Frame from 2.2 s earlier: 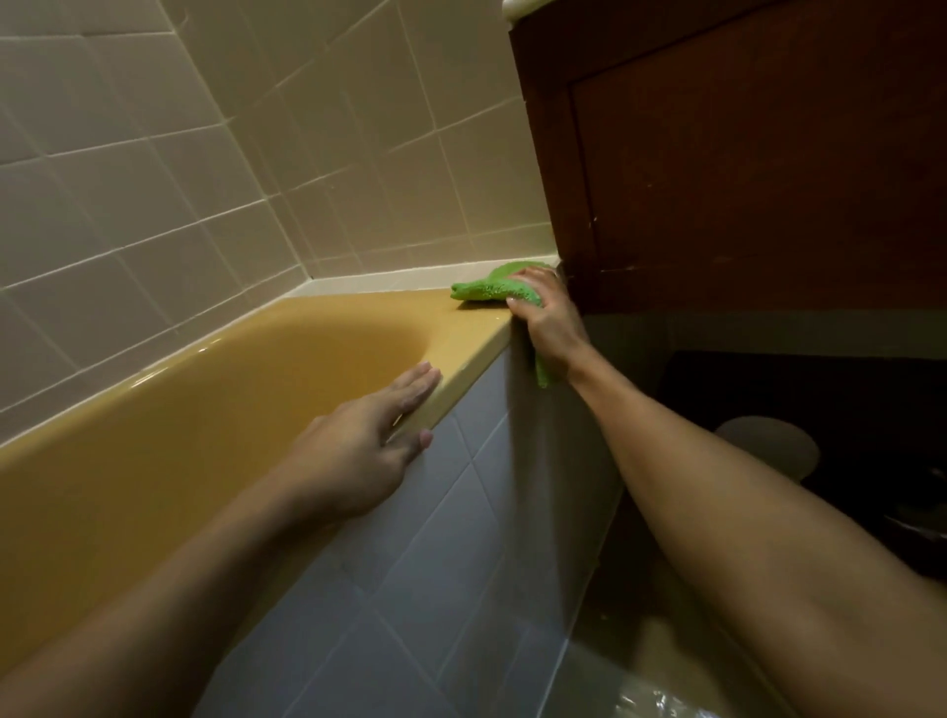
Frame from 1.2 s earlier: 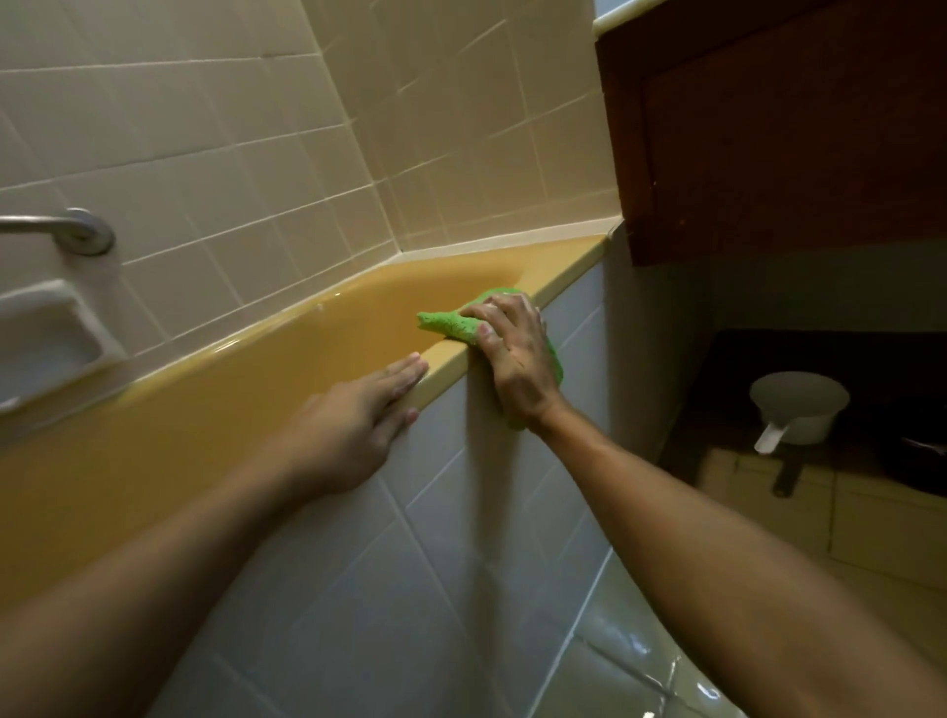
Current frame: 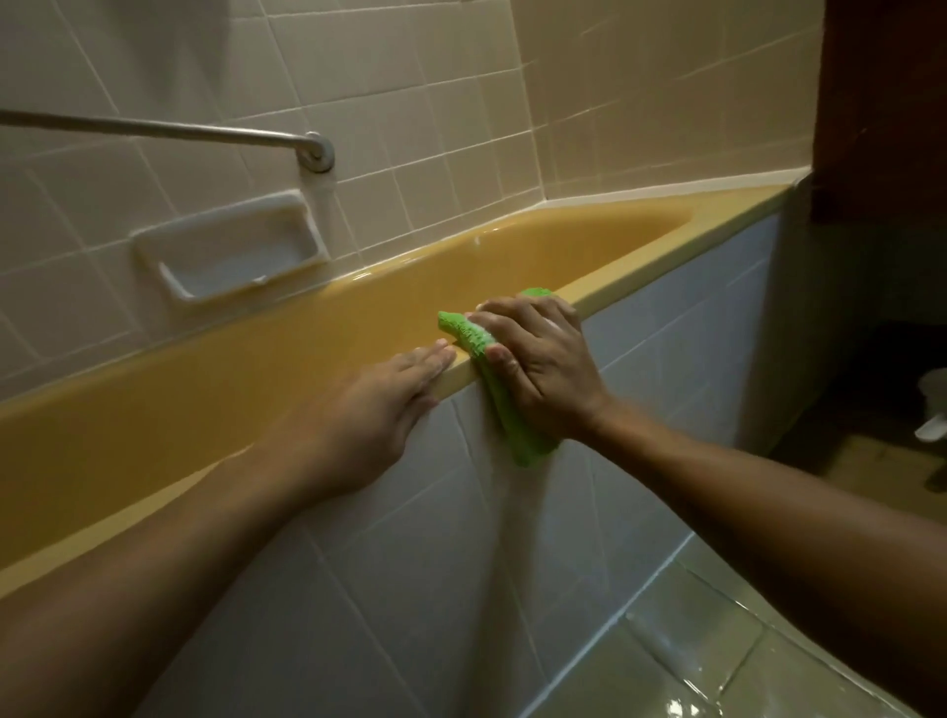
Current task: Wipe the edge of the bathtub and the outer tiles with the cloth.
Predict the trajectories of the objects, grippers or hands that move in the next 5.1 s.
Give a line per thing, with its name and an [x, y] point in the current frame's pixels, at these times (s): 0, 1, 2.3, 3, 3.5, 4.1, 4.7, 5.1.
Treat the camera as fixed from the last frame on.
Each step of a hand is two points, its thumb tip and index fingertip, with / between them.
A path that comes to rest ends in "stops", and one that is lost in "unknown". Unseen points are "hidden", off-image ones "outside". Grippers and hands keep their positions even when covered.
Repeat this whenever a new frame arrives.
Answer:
green cloth: [500, 370] [467, 396] [162, 596] outside outside outside hidden hidden
left hand: [435, 398]/[451, 350] [303, 477]/[334, 404] outside outside outside unknown
right hand: [492, 340]/[473, 313] [457, 366]/[445, 328] [139, 579]/[101, 497] outside outside outside unknown

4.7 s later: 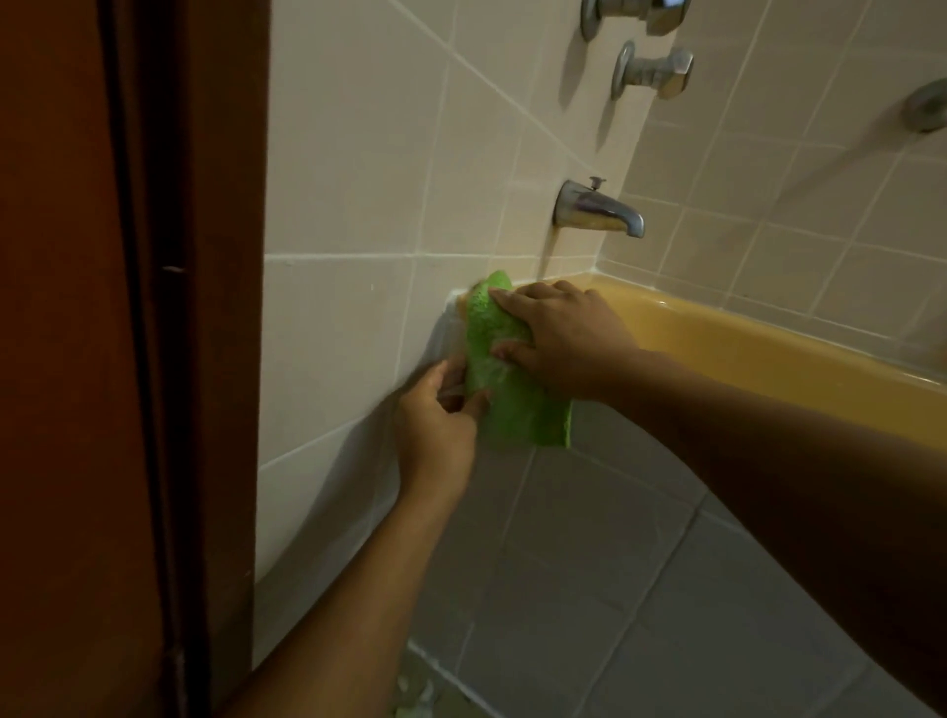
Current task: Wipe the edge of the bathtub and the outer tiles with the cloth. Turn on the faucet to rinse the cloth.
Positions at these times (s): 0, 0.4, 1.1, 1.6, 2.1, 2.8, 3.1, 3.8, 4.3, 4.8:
green cloth: [511, 370] [497, 367] [508, 422] [758, 614] outside hidden hidden hidden outside outside
left hand: [484, 397]/[473, 363] [466, 400]/[457, 360] [460, 479]/[468, 439] [763, 521]/[779, 527] outside unknown
right hand: [494, 342]/[493, 281] [503, 351]/[490, 281] [547, 428]/[490, 378] outside/[776, 553] outside unknown

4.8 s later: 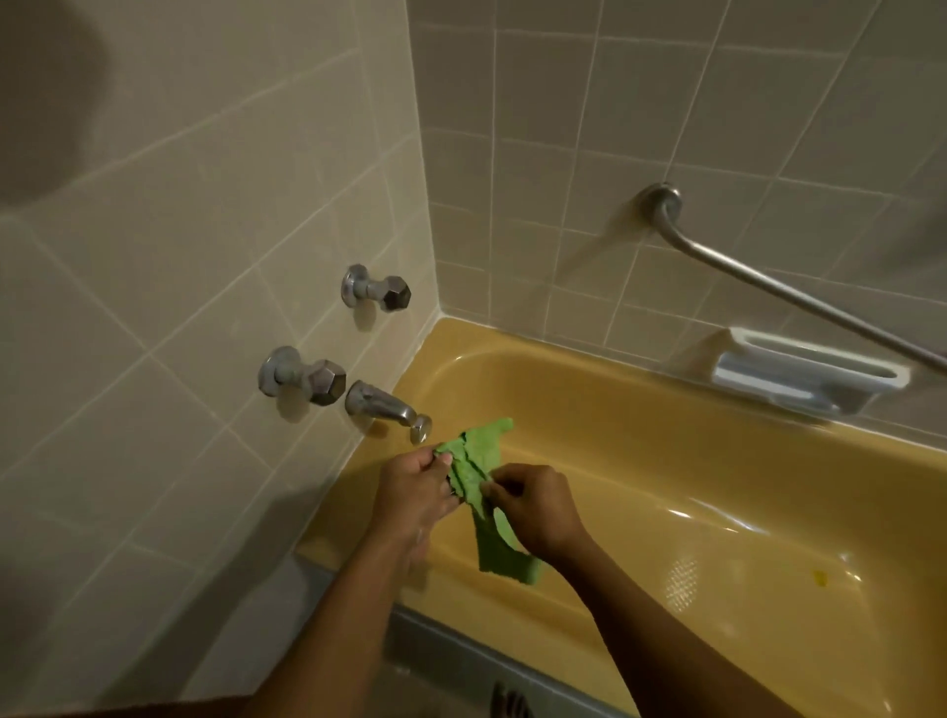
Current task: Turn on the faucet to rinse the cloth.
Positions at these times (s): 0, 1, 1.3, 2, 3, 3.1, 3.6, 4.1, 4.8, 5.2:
green cloth: [485, 489] [437, 461] [428, 453] [417, 454] [410, 454] [410, 454] [414, 457] [413, 461] [414, 464] [419, 466]
left hand: [447, 458]/[464, 452] [423, 431]/[439, 430] [401, 433]/[412, 426] [399, 434]/[408, 426] [391, 433]/[400, 425] [394, 430]/[401, 422] [396, 435]/[402, 427] [392, 439]/[397, 432] [394, 442]/[398, 436] [406, 442]/[411, 440]
right hand: [486, 485]/[483, 497] [409, 303]/[411, 317] [386, 280]/[387, 296] [380, 299]/[382, 292] [377, 305]/[380, 280] [377, 312]/[381, 272] [384, 305]/[382, 285] [385, 275]/[381, 288] [380, 291]/[384, 288] [406, 335]/[413, 316]

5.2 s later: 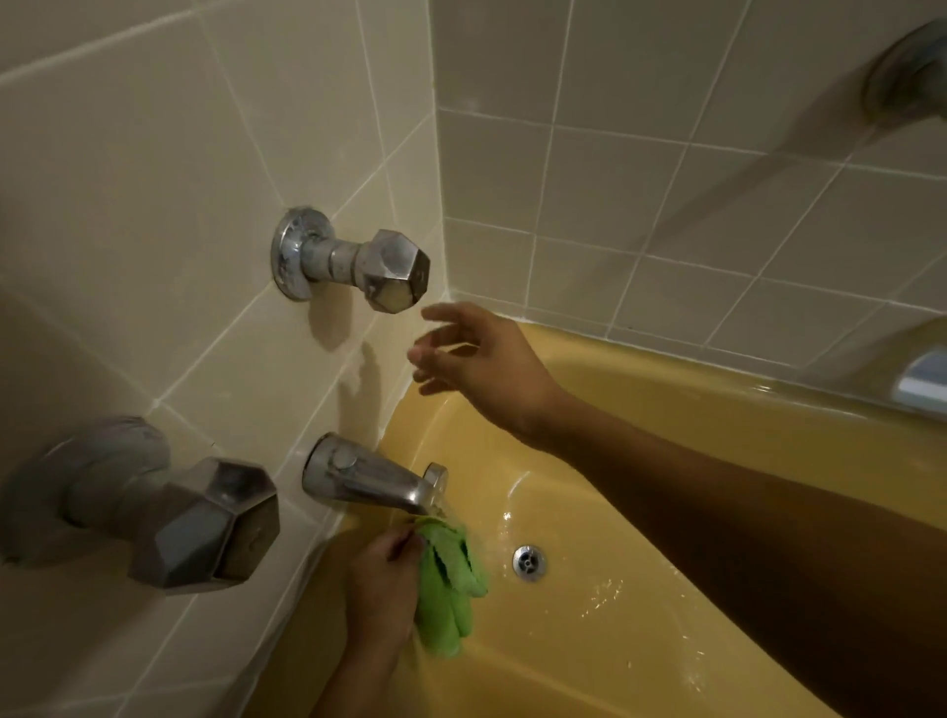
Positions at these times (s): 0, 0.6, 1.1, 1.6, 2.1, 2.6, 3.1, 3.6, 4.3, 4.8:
green cloth: [445, 580] [471, 585] [462, 566] [479, 547] [527, 553] [513, 540] [522, 544] [564, 536] [577, 532] [567, 525]
left hand: [419, 534]/[426, 530] [448, 533]/[449, 530] [450, 512]/[456, 524] [488, 497]/[487, 512] [503, 528]/[493, 531] [498, 514]/[482, 526] [485, 534]/[477, 531] [494, 521]/[478, 539] [498, 508]/[477, 522] [479, 516]/[492, 512]
right hand: [417, 355]/[427, 315] [471, 544]/[461, 525] [474, 513]/[471, 522] [507, 502]/[504, 505] [526, 496]/[527, 506] [541, 531]/[547, 527] [548, 499]/[551, 509] [606, 495]/[606, 502] [623, 485]/[623, 488] [618, 470]/[626, 479]

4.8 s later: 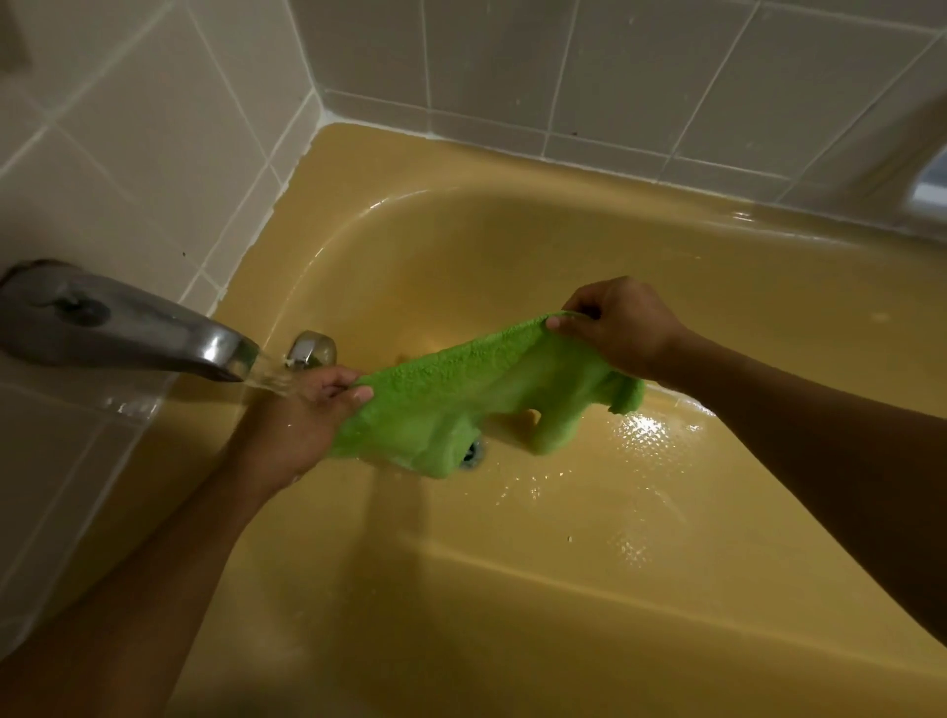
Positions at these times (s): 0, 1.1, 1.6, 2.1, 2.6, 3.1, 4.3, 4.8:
green cloth: [481, 392] [273, 466] [261, 472] [267, 472] [271, 463] [327, 457] [282, 465] [281, 464]
left hand: [365, 390]/[377, 382] [171, 434]/[183, 425] [180, 454]/[167, 432] [181, 435]/[189, 417] [196, 414]/[191, 395] [320, 392]/[326, 374] [205, 425]/[211, 404] [210, 421]/[196, 420]
right hand: [547, 316]/[560, 329] [298, 394]/[317, 407] [322, 406]/[306, 403] [287, 388]/[280, 397] [280, 388]/[273, 403] [324, 394]/[318, 394] [320, 378]/[330, 410] [302, 378]/[313, 410]

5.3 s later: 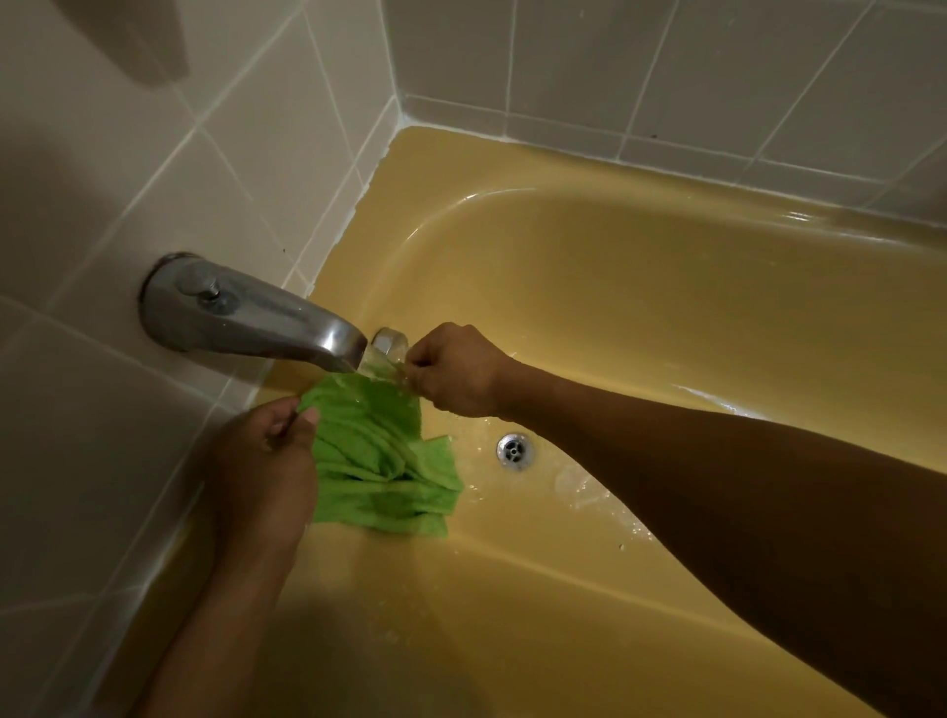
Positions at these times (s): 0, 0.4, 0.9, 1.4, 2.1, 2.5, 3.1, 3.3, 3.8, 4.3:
green cloth: [374, 454] [394, 465] [487, 414] [610, 415] [597, 401] [596, 411] [446, 445] [409, 466] [378, 477] [379, 474]
left hand: [312, 411]/[310, 395] [369, 383]/[365, 391] [469, 423]/[455, 374] [490, 392]/[455, 389] [467, 391]/[479, 405] [470, 368]/[439, 384] [377, 408]/[396, 405] [340, 416]/[362, 429] [296, 420]/[314, 445] [298, 409]/[314, 435]
right hand: [408, 369]/[431, 398] [407, 385]/[409, 393] [558, 323]/[539, 339] [728, 359]/[738, 358] [754, 320]/[749, 332] [745, 340]/[777, 369] [473, 391]/[463, 404] [390, 394]/[398, 419] [378, 389]/[382, 412] [409, 403]/[410, 414]

